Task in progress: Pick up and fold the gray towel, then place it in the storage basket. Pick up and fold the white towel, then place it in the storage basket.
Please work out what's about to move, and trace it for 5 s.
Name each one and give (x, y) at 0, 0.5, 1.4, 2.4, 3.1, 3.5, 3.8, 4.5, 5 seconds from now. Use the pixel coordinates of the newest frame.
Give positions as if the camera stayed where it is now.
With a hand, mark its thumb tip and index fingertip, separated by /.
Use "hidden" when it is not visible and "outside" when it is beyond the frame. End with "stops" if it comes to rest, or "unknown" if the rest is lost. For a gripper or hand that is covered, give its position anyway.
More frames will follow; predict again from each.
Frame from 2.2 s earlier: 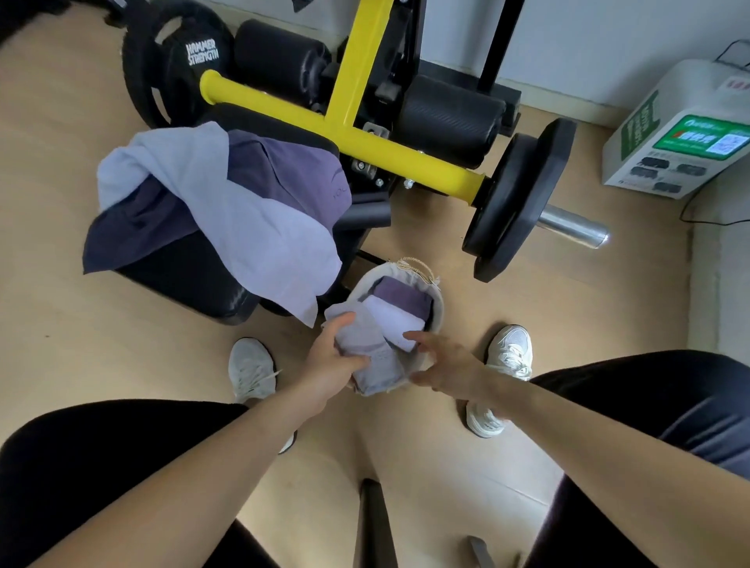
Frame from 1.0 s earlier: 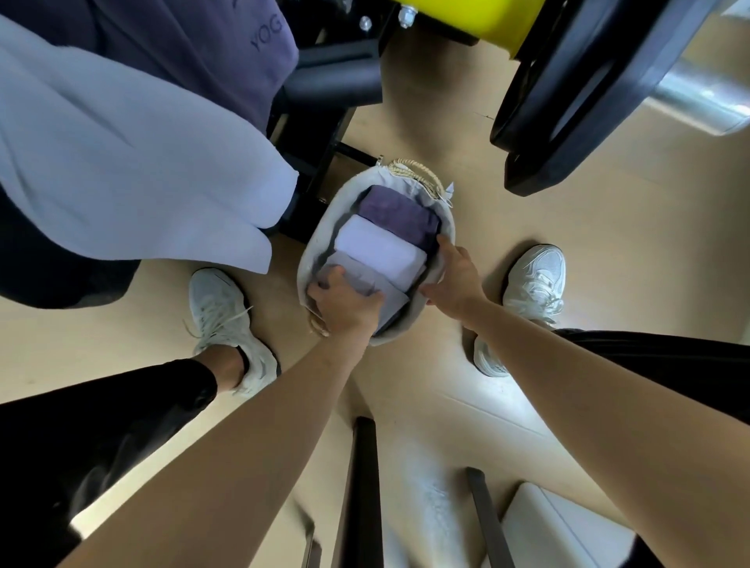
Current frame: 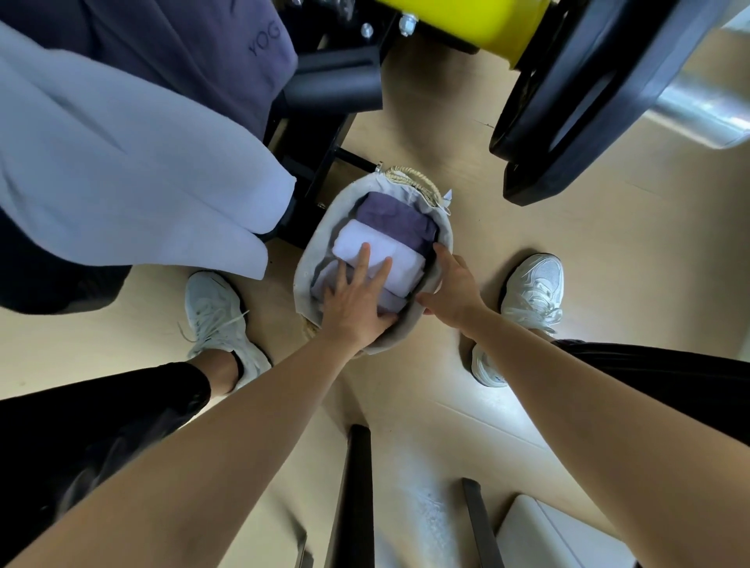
white towel: (123, 170) (123, 170) (9, 49) hidden (297, 458) (280, 374) (293, 353) (298, 302) (331, 371)
left hand: (395, 313)/(386, 257) (323, 303)/(326, 298) (48, 160)/outside outside outside/(192, 546) (150, 461)/(167, 460) (75, 311)/(86, 340) (206, 303)/(213, 295) (293, 343)/(289, 348)
right hand: (419, 296)/(436, 243) (422, 267)/(431, 228) outside/(6, 74) unknown

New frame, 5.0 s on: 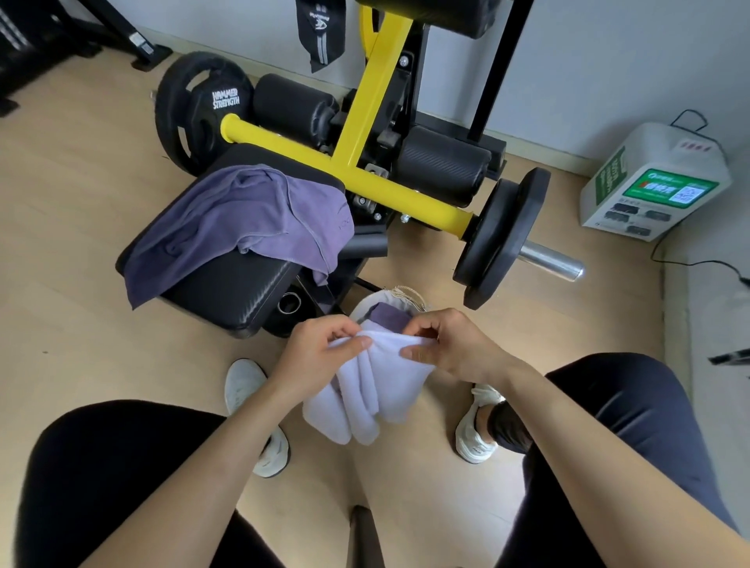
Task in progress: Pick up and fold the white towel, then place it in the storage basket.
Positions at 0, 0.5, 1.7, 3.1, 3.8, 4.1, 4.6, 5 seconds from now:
white towel: (369, 381) (370, 355) (415, 306) (369, 353) (366, 368) (363, 344) (359, 323) (368, 317)
left hand: (366, 338)/(362, 343) (352, 332)/(362, 325) (335, 304)/(339, 316) (373, 323)/(378, 319) (346, 332)/(352, 338) (321, 301)/(328, 305) (292, 282)/(300, 280) (292, 278)/(299, 273)
right hand: (401, 350)/(406, 349) (401, 321)/(400, 304) (469, 278)/(466, 279) (398, 328)/(380, 319) (378, 353)/(384, 348) (404, 346)/(410, 340) (461, 319)/(446, 317) (472, 289)/(461, 284)

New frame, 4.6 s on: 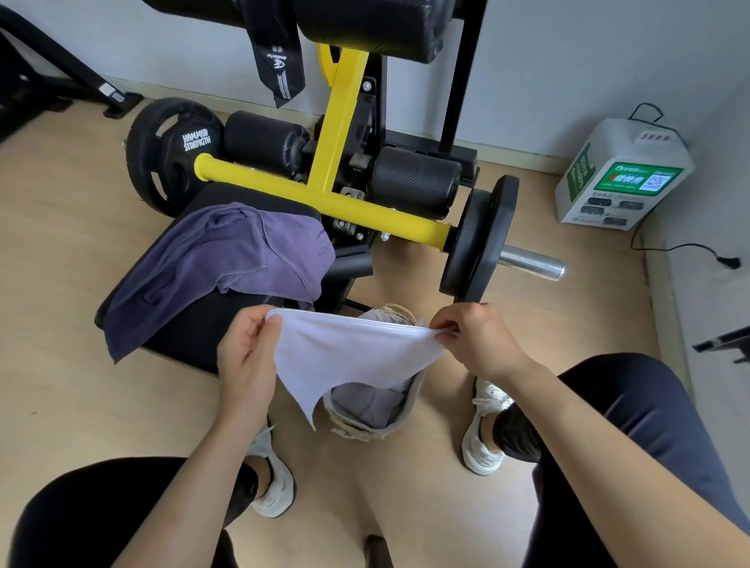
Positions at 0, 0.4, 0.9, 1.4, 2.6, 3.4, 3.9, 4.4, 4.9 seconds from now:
white towel: (346, 351) (354, 344) (360, 355) (375, 345) (355, 354) (381, 375) (366, 389) (333, 357) (342, 339)
left hand: (273, 318)/(281, 315) (272, 314)/(279, 309) (270, 321)/(275, 316) (303, 331)/(306, 326) (342, 351)/(341, 342) (371, 377)/(364, 340) (364, 357)/(360, 358) (258, 304)/(270, 308) (243, 313)/(250, 327)
right hand: (448, 334)/(433, 333) (455, 304)/(443, 300) (456, 306)/(459, 311) (432, 304)/(436, 316) (402, 348)/(398, 295) (386, 346)/(384, 339) (381, 379)/(374, 364) (402, 387)/(406, 381) (435, 305)/(431, 316)

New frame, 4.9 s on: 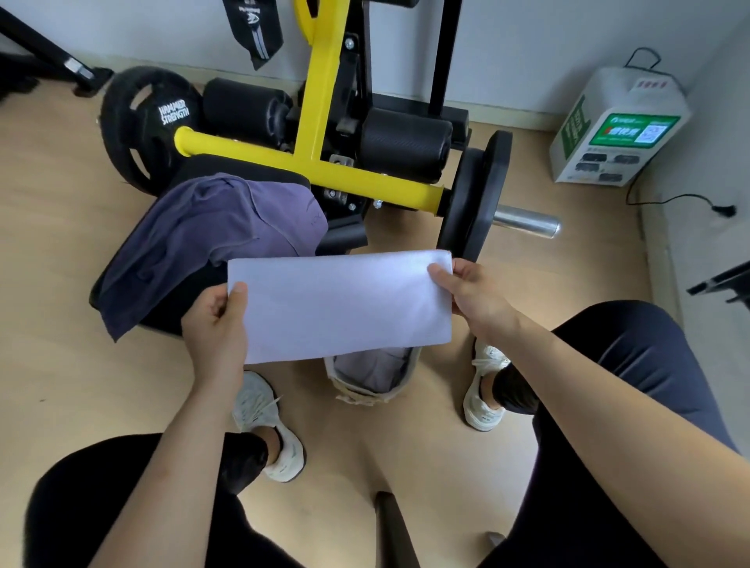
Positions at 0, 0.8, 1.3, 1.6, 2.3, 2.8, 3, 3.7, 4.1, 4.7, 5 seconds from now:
white towel: (340, 305) (370, 321) (361, 325) (353, 320) (352, 308) (358, 311) (364, 325) (360, 330) (355, 324) (391, 314) (399, 349)
left hand: (238, 284)/(247, 298) (335, 308)/(336, 310) (358, 308)/(354, 301) (349, 309)/(339, 303) (311, 288)/(319, 274) (340, 327)/(328, 278) (355, 353)/(346, 295) (360, 348)/(356, 297) (361, 328)/(346, 291) (330, 334)/(332, 315) (326, 368)/(329, 359)
right hand: (431, 266)/(428, 278) (397, 286)/(398, 290) (372, 312)/(363, 291) (375, 327)/(350, 298) (382, 304)/(382, 272) (380, 328)/(373, 266) (382, 355)/(369, 285) (378, 332)/(369, 303) (373, 336)/(356, 306) (393, 346)/(378, 290) (407, 374)/(381, 332)

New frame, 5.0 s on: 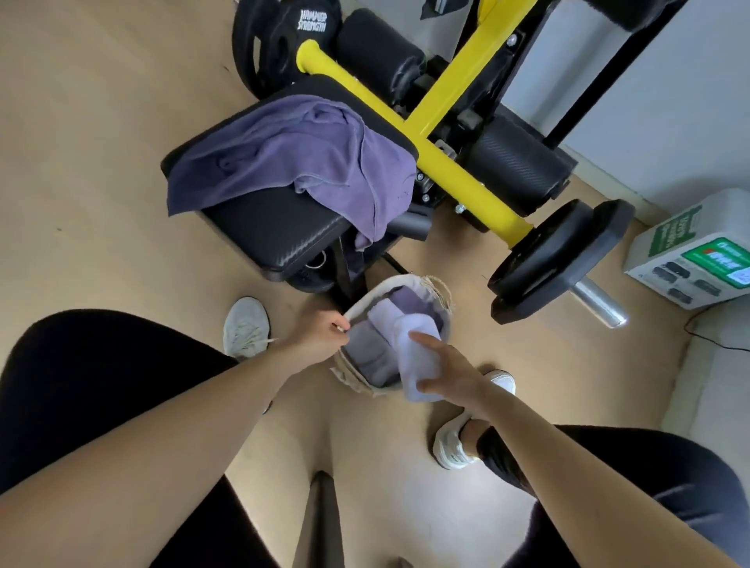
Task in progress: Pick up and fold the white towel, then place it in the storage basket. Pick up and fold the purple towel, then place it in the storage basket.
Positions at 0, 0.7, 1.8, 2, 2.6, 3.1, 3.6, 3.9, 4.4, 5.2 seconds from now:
white towel: (418, 356) (364, 351) (371, 353) stops
purple towel: (299, 155) (299, 155) (299, 155) (299, 155) (299, 155) (305, 158) (363, 249) (386, 292) (363, 356) (389, 358)
left hand: (344, 338)/(349, 331) (352, 367)/(351, 344) (356, 358)/(357, 342) (349, 352)/(352, 338) (286, 164)/(286, 146) (304, 196)/(303, 188) (328, 235)/(319, 205) (377, 242)/(384, 233) (332, 283)/(330, 306) (373, 321)/(374, 334)
right hand: (418, 385)/(412, 332) (374, 375)/(363, 324) (391, 374)/(380, 336) (408, 352)/(405, 335) (366, 187)/(377, 180) (399, 169)/(396, 170) (451, 189)/(447, 198) (489, 259)/(482, 269) (487, 353)/(485, 357) (459, 327)/(464, 318)

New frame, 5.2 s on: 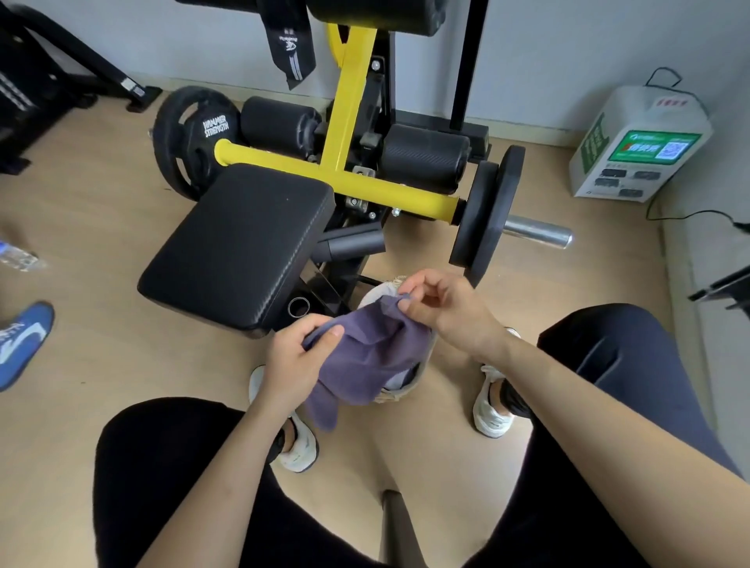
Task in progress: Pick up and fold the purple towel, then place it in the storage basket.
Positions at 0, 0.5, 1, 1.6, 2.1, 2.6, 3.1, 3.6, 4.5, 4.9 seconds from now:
purple towel: (363, 354) (374, 380) (404, 317) (395, 325) (380, 362) (375, 370) (371, 377) (356, 372) (349, 331) (358, 305)
left hand: (336, 330)/(338, 339) (361, 350)/(357, 361) (340, 347)/(332, 362) (326, 326)/(332, 331) (357, 338)/(363, 326) (356, 341)/(360, 327) (342, 342)/(356, 344) (310, 327)/(320, 328) (248, 303)/(259, 303) (265, 304)/(274, 299)
right hand: (400, 304)/(400, 295) (383, 342)/(385, 347) (478, 239)/(474, 244) (444, 269)/(446, 262) (381, 323)/(382, 319) (374, 339)/(354, 336) (366, 351)/(357, 336) (377, 364)/(382, 364) (447, 293)/(450, 292) (462, 263)/(460, 263)

